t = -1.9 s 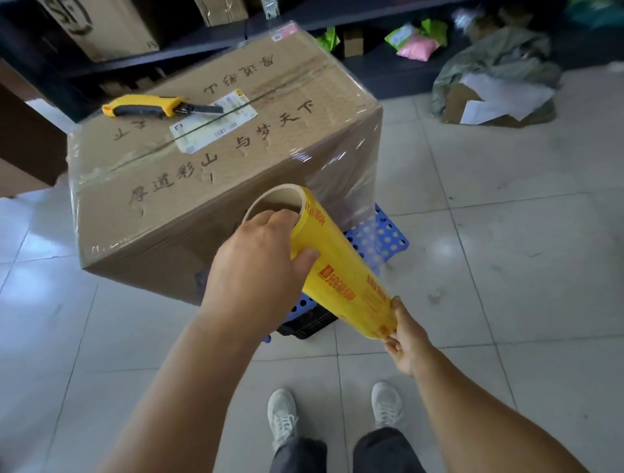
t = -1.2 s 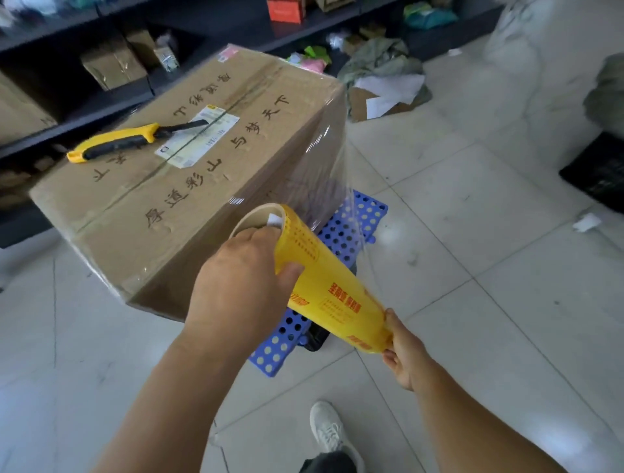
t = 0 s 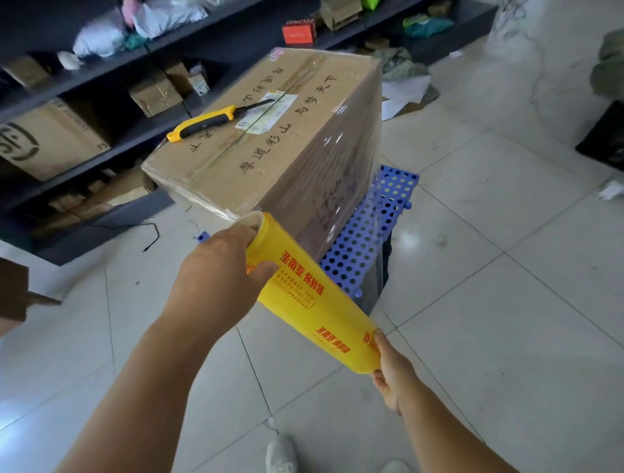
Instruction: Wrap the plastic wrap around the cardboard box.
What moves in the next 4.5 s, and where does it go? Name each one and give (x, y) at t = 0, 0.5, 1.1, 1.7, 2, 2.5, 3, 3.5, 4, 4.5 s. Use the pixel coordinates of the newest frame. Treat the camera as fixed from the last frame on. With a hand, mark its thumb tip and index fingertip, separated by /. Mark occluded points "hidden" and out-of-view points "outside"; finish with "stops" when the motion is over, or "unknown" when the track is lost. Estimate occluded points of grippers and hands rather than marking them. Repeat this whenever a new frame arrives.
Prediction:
yellow roll of plastic wrap: (310, 295) (246, 299) (217, 288) (210, 259) (206, 262) (164, 262) (138, 249) (133, 214) (147, 183) (183, 161)
left hand: (275, 251)/(265, 214) (185, 261)/(186, 226) (148, 258)/(148, 248) (136, 235)/(141, 224) (117, 233)/(132, 225) (88, 216)/(103, 208) (61, 201)/(78, 192) (69, 160)/(84, 153) (96, 128)/(108, 125) (128, 103)/(144, 104)
right hand: (376, 333)/(375, 348) (320, 338)/(323, 355) (287, 337)/(287, 348) (262, 316)/(261, 323) (249, 327)/(251, 335) (198, 334)/(204, 339) (171, 319)/(180, 325) (152, 276)/(165, 288) (165, 242)/(170, 246) (193, 219)/(199, 225)

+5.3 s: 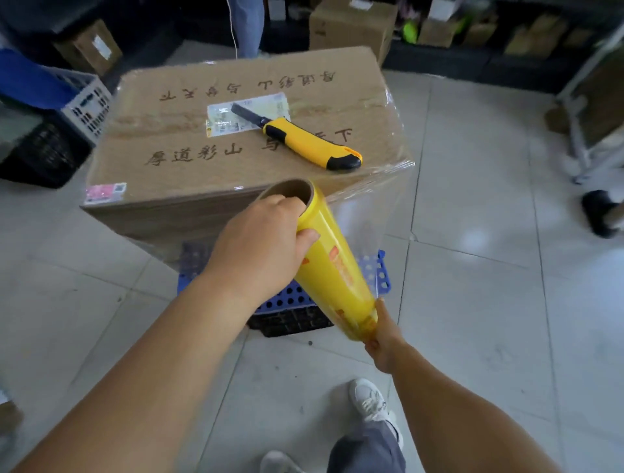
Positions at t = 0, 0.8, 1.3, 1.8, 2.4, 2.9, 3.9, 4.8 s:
yellow roll of plastic wrap: (328, 263) (300, 269) (279, 286) (243, 310) (179, 313) (129, 294) (81, 219) (101, 193)
left hand: (319, 219)/(301, 214) (268, 230)/(266, 219) (219, 248)/(233, 232) (175, 294)/(173, 266) (78, 306)/(88, 272) outside/(16, 241) outside outside/(17, 119)
right hand: (378, 296)/(367, 313) (356, 325)/(344, 340) (321, 356)/(301, 361) (297, 373)/(282, 377) (237, 381)/(234, 383) (186, 364)/(194, 367) (131, 288)/(145, 293) (123, 268)/(136, 277)

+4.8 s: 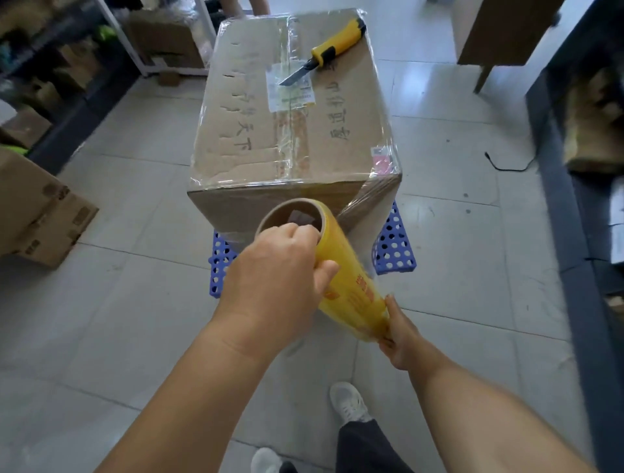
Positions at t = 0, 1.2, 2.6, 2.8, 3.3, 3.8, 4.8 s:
yellow roll of plastic wrap: (333, 273) (280, 290) (169, 258) (159, 241) (161, 210) (180, 187) (176, 158)
left hand: (343, 246)/(321, 232) (233, 260)/(233, 235) (89, 210)/(93, 193) (86, 187)/(96, 172) (93, 148)/(109, 137) (110, 122)/(130, 117) (125, 84)/(149, 82)
right hand: (386, 294)/(381, 308) (342, 350)/(343, 364) (214, 329)/(223, 336) (200, 313)/(209, 321) (193, 277)/(202, 288) (201, 257)/(207, 266) (171, 227)/(179, 238)

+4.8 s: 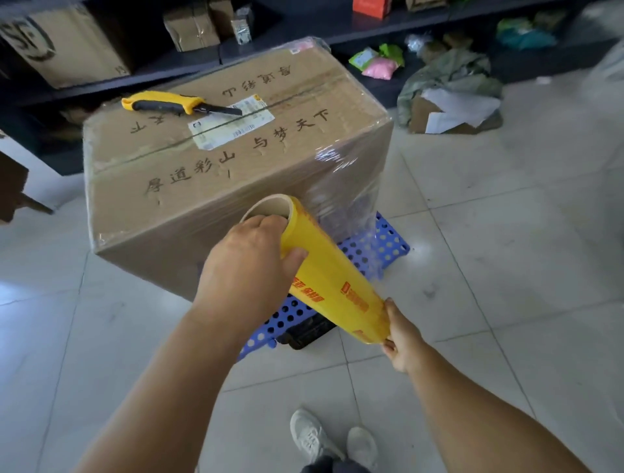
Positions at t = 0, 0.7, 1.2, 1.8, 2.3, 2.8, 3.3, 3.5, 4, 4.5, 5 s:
yellow roll of plastic wrap: (324, 273) (274, 308) (191, 335) (148, 318) (130, 305) (113, 300) (89, 289) (79, 283) (88, 256) (92, 225) (78, 208)
left hand: (307, 235)/(288, 214) (224, 280)/(215, 257) (94, 318)/(100, 286) (12, 325)/(45, 293) outside outside outside outside outside outside/(6, 167) outside
right hand: (385, 296)/(382, 312) (346, 339)/(345, 350) (274, 371)/(282, 379) (226, 350)/(227, 356) (216, 341)/(209, 346) (188, 347)/(190, 352) (154, 348)/(163, 350) (141, 340)/(153, 346) (134, 317)/(148, 321) (124, 291)/(137, 294) (96, 275)/(115, 284)

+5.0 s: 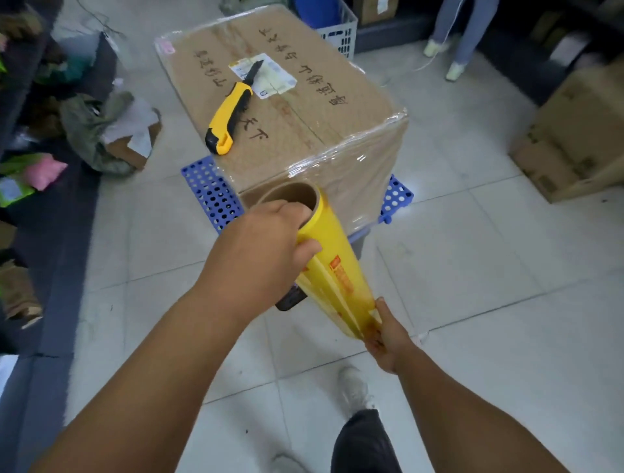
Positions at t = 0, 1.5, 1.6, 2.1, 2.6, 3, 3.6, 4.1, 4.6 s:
yellow roll of plastic wrap: (327, 263) (249, 271) (243, 268) (214, 251) (190, 223) (198, 206) (188, 201) (150, 179) (143, 161)
left hand: (321, 232)/(310, 216) (191, 249)/(192, 229) (180, 248)/(181, 228) (117, 214)/(132, 194) (90, 170)/(107, 156) (103, 146)/(125, 136) (87, 124)/(112, 116) (64, 102)/(84, 95) (60, 81)/(78, 76)
right hand: (376, 297)/(370, 313) (300, 326)/(291, 339) (295, 324)/(286, 339) (249, 313)/(242, 321) (214, 282)/(215, 287) (209, 266)/(217, 268) (189, 266)/(197, 275) (140, 236)/(161, 251) (135, 219)/(149, 227)

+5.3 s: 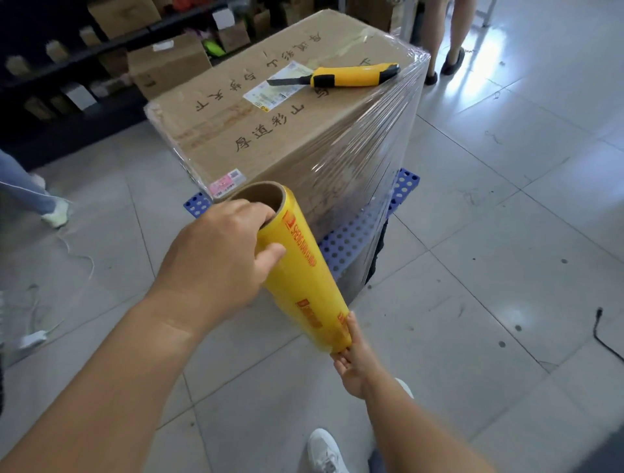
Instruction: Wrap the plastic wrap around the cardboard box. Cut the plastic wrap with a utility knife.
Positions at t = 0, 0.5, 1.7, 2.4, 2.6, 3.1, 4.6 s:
yellow roll of plastic wrap: (297, 268) (276, 251) (267, 270) (262, 234) stops
yellow and black utility knife: (341, 76) (341, 76) (341, 76) (341, 76) (339, 78) (314, 17) (363, 231)
left hand: (284, 239)/(274, 214) (255, 246)/(246, 228) (284, 200)/(262, 141) (328, 46)/(304, 26) (323, 61)/(294, 41) (341, 126)/(302, 101) (338, 229)/(320, 206)
right hand: (344, 314)/(339, 330) (313, 289)/(301, 300) (351, 220)/(342, 231) (323, 67)/(329, 42) (327, 78)/(316, 66) (319, 20)/(305, 11) (365, 237)/(364, 235)

